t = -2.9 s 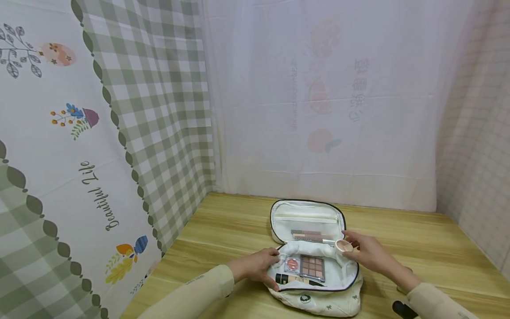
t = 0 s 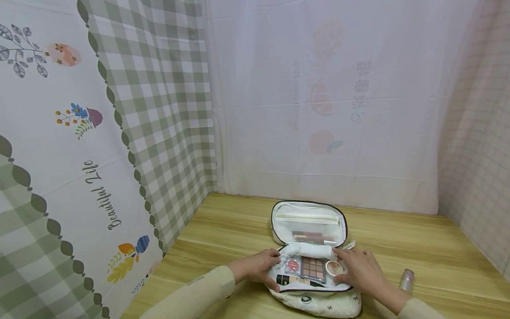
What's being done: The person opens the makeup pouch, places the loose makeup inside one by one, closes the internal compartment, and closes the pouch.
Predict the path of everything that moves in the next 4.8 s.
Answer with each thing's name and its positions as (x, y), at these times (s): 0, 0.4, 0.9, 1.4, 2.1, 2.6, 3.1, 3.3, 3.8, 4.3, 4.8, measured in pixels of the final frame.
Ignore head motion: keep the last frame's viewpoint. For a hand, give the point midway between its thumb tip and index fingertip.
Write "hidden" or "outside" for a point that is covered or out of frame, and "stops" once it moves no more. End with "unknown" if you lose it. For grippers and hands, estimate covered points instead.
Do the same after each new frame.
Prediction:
lilac and silver cosmetic tube: (406, 281) (406, 281) (406, 281) (406, 281) (407, 282) (403, 276) (399, 275) (399, 275) (392, 269) (369, 257) (346, 256)
right hand: (340, 269) (342, 268) (354, 254) (391, 248) (410, 281) (405, 281) (403, 277) (404, 277) (395, 267) (370, 255) (350, 258)

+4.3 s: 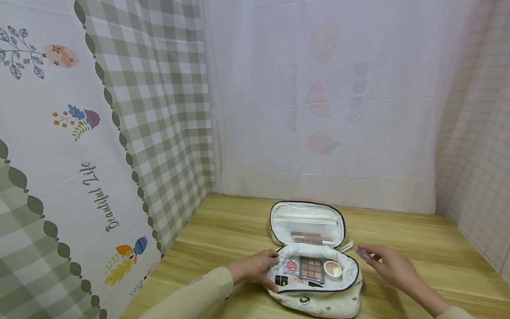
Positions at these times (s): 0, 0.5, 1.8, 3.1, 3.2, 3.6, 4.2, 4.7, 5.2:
lilac and silver cosmetic tube: (367, 257) (344, 257) (333, 282) stops
right hand: (368, 255) (348, 258) (340, 286) (341, 287) (342, 284) (341, 269) (354, 240) (351, 223) (348, 221)

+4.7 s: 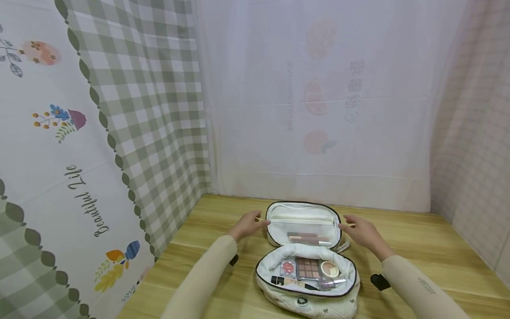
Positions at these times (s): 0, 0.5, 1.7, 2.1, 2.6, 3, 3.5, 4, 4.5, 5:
left hand: (271, 218) (272, 213) (278, 210) (280, 213) (280, 213) (280, 209) (300, 212) (335, 228) (343, 239) (344, 238)
right hand: (348, 223) (345, 221) (340, 214) (344, 218) (346, 222) (346, 220) stops

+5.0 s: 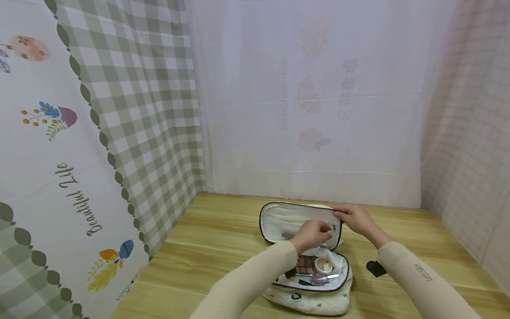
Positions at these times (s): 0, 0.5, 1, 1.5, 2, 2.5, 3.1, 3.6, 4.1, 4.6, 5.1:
left hand: (338, 235) (340, 238) (343, 235) (340, 234) (335, 230) (331, 230) (322, 229) (315, 228) (306, 225) (293, 224) (282, 221)

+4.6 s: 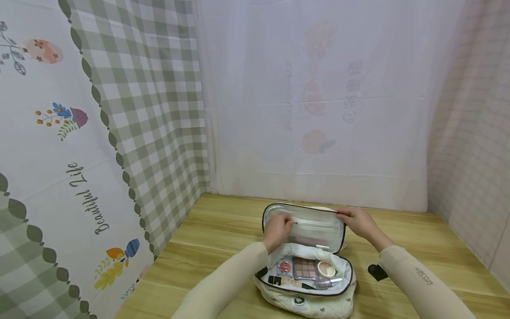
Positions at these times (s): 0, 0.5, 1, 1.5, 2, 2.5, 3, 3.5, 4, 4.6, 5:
left hand: (297, 225) (286, 223) (279, 222) (274, 221) (269, 220) (267, 220) (271, 209) (270, 208) (270, 200) (275, 212) (273, 225)
right hand: (343, 215) (343, 215) (343, 215) (344, 215) (345, 213) (344, 213) (344, 216) (349, 221) (350, 211) (349, 218) (349, 232)

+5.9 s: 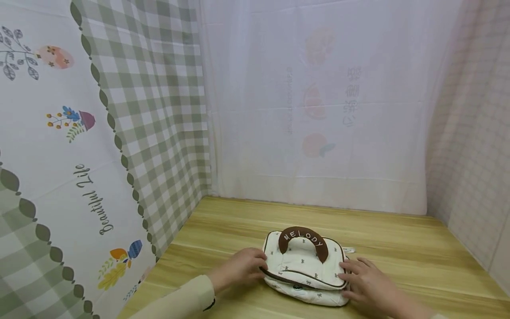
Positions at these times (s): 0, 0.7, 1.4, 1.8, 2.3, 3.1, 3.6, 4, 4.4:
left hand: (270, 277) (276, 266) (287, 243) (292, 248) (290, 256) stops
right hand: (346, 287) (346, 287) (351, 262) (359, 240) (348, 237) (338, 244) unknown

